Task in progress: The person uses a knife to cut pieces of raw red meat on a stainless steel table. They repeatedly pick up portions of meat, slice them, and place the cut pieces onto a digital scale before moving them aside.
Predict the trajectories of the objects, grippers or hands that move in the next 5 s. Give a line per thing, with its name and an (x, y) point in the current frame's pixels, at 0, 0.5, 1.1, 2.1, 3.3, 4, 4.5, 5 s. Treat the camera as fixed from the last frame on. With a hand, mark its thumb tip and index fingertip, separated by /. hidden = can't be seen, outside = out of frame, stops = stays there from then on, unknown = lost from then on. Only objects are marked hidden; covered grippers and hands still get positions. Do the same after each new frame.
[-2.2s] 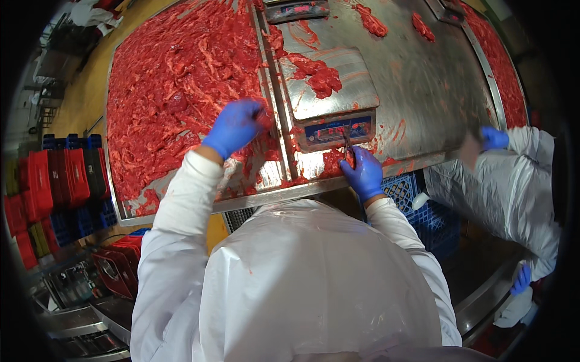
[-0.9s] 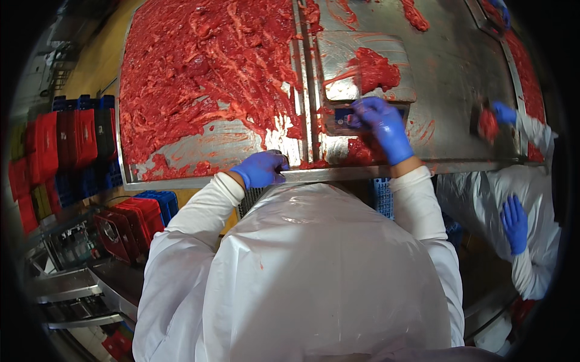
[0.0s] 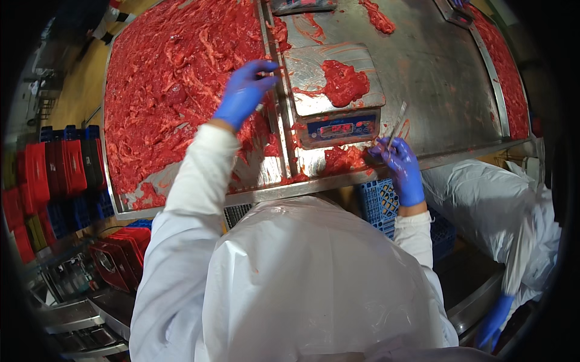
metal scissors: (394, 129) (350, 81) (316, 171) (347, 145) (367, 151) (360, 152) (329, 121) (319, 116)
raw red meat portion: hidden hidden hidden hidden (213, 115) (289, 84) (341, 80) (340, 79)
left hand: (270, 83)/(270, 70) (329, 100)/(336, 73) (231, 174)/(231, 172) (266, 175)/(263, 175) (240, 132)/(236, 121) (305, 75)/(310, 64) (288, 108)/(282, 100) (283, 133)/(282, 128)
right hand: (384, 150)/(382, 144) (344, 100)/(344, 95) (322, 185)/(316, 173) (342, 151)/(349, 129) (352, 165)/(367, 151) (350, 163)/(363, 150) (331, 125)/(332, 122) (320, 126)/(314, 129)

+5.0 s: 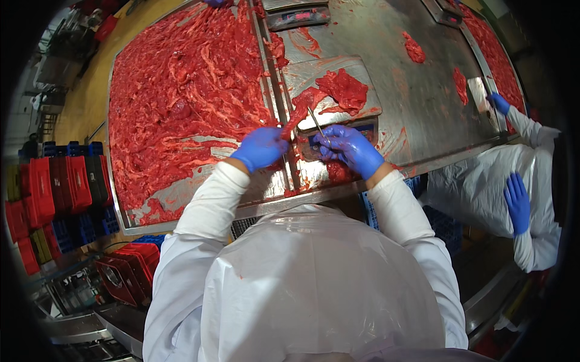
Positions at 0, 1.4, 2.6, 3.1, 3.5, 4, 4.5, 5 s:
metal scissors: (319, 129) (357, 138) (377, 136) (333, 129) (324, 120) (348, 177) (326, 112) (377, 104)
raw red meat portion: (337, 91) (343, 93) (343, 93) (341, 95) (339, 94) (338, 95) (347, 88) (401, 86)
left hand: (285, 146)/(284, 141) (312, 116)/(311, 106) (257, 120)/(254, 114) (312, 112)/(308, 106) (305, 116)/(298, 111) (230, 151)/(225, 143) (302, 92)/(302, 68) (263, 152)/(261, 145)
right hand: (321, 138)/(315, 141) (361, 148)/(355, 149) (371, 158)/(365, 150) (342, 140)/(331, 147) (330, 131)/(324, 136) (351, 181)/(347, 173) (320, 127)/(317, 113) (353, 121)/(361, 107)

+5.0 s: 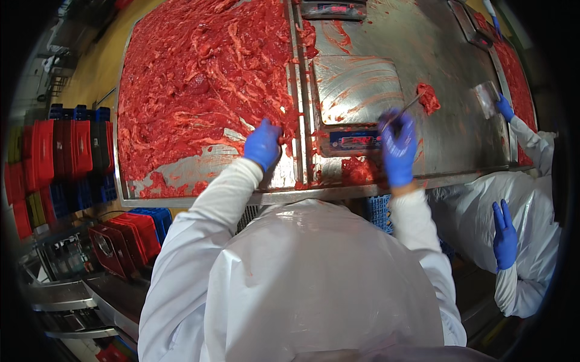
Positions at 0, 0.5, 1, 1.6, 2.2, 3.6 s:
metal scissors: (401, 111) (352, 160) (351, 161) (348, 157) (365, 139) (403, 152)
raw red meat portion: (276, 134) (353, 91) (351, 87) (351, 87) (355, 88) (369, 91)
left hand: (278, 140)/(277, 133) (336, 72)/(333, 62) (280, 189)/(283, 183) (267, 157)/(267, 150) (334, 97)/(329, 86) (235, 95)/(233, 82)
right hand: (376, 124)/(385, 111) (351, 179)/(355, 167) (350, 179)/(354, 167) (348, 178)/(353, 164) (357, 150)/(358, 140) (391, 163)/(387, 154)

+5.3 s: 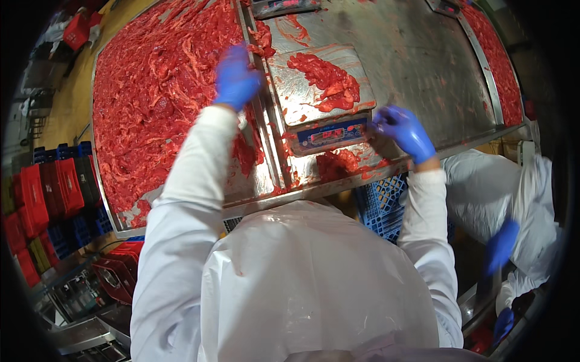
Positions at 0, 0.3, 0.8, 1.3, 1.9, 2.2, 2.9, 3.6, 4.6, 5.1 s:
metal scissors: (373, 126) (333, 90) (385, 118) (343, 153) (376, 150) (315, 131) (363, 155) (309, 167) (397, 107) (357, 153)
raw red meat portion: (331, 82) (342, 80) (401, 84) (401, 84) (401, 84) (401, 84) (401, 84) (401, 84) hidden hidden
raw red meat portion: hidden hidden hidden (261, 115) (317, 86) (317, 87) (331, 85) stops
left hand: (255, 71)/(249, 48) (280, 86)/(284, 53) (175, 129)/(164, 131) (255, 122)/(262, 111) (215, 95)/(211, 87) (271, 113)/(271, 99) (243, 105)/(240, 99) (244, 111)/(241, 102) (140, 144)/(124, 142) (216, 152)/(216, 141)
right hand: (378, 129)/(376, 121) (317, 115)/(317, 102) (373, 117)/(380, 105) (339, 168)/(345, 155) (367, 162)/(371, 152) (319, 148)/(320, 141) (358, 179)/(356, 175) (309, 175)/(309, 168) (389, 110)/(395, 103) (349, 169)/(360, 154)

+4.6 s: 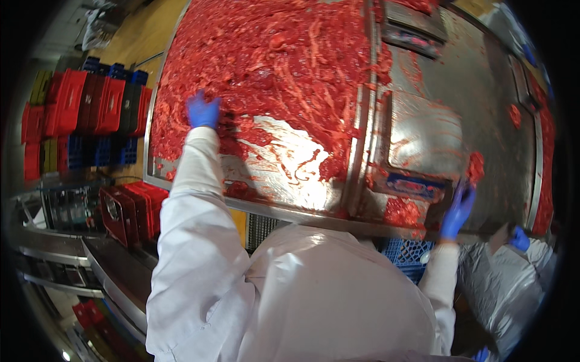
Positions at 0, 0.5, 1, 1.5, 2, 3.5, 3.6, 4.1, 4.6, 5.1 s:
metal scissors: (466, 185) (417, 208) (416, 201) (414, 200) (435, 214) (412, 191) (411, 178) (409, 162) (436, 175) (454, 185)
raw red meat portion: hidden (282, 128) (434, 148) (427, 148) (434, 153) (434, 153) (434, 152) (478, 182) stops
left hand: (216, 100)/(200, 90) (297, 148)/(301, 137) (424, 147)/(433, 134) (390, 154)/(389, 150) (350, 149)/(351, 123) (393, 153)/(393, 146) (400, 154)/(401, 147) (380, 158)/(384, 150) (322, 159)/(320, 152) (323, 114)/(319, 110)
right hand: (460, 185)/(465, 180) (405, 219)/(419, 210) (404, 212)/(416, 205) (401, 214)/(414, 206) (425, 223)/(431, 216) (407, 209)/(403, 204) (407, 198)/(401, 194) (408, 173)/(403, 170) (367, 151)/(378, 125) (445, 189)/(440, 183)

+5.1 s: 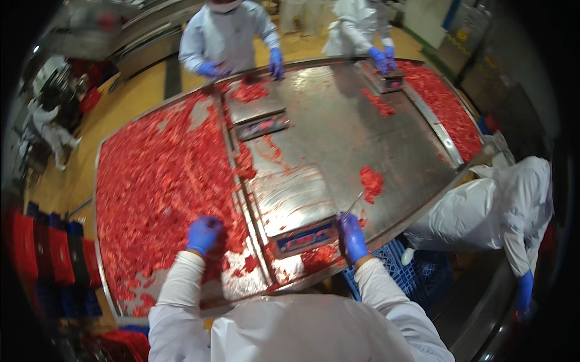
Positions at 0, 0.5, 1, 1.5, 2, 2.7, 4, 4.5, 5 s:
metal scissors: (350, 208) (330, 242) (333, 238) (332, 237) (360, 226) (297, 229) (353, 220) (298, 220) (300, 232)
raw red meat portion: hidden hidden (248, 268) (247, 217) (299, 191) (299, 198) stops
left hand: (219, 226)/(216, 223) (220, 204)/(210, 199) (248, 273)/(245, 267) (261, 227)/(257, 222) (214, 211)/(211, 202) (279, 228)/(273, 223) (201, 243)/(193, 229) (270, 212)/(266, 205) (279, 225)/(275, 220)
right hand: (343, 217)/(338, 215) (324, 254)/(334, 241) (327, 251)/(335, 240) (326, 251)/(335, 239) (352, 234)/(354, 227) (304, 230)/(298, 239) (347, 237)/(345, 231) (301, 235)/(299, 234) (308, 237)/(301, 244)

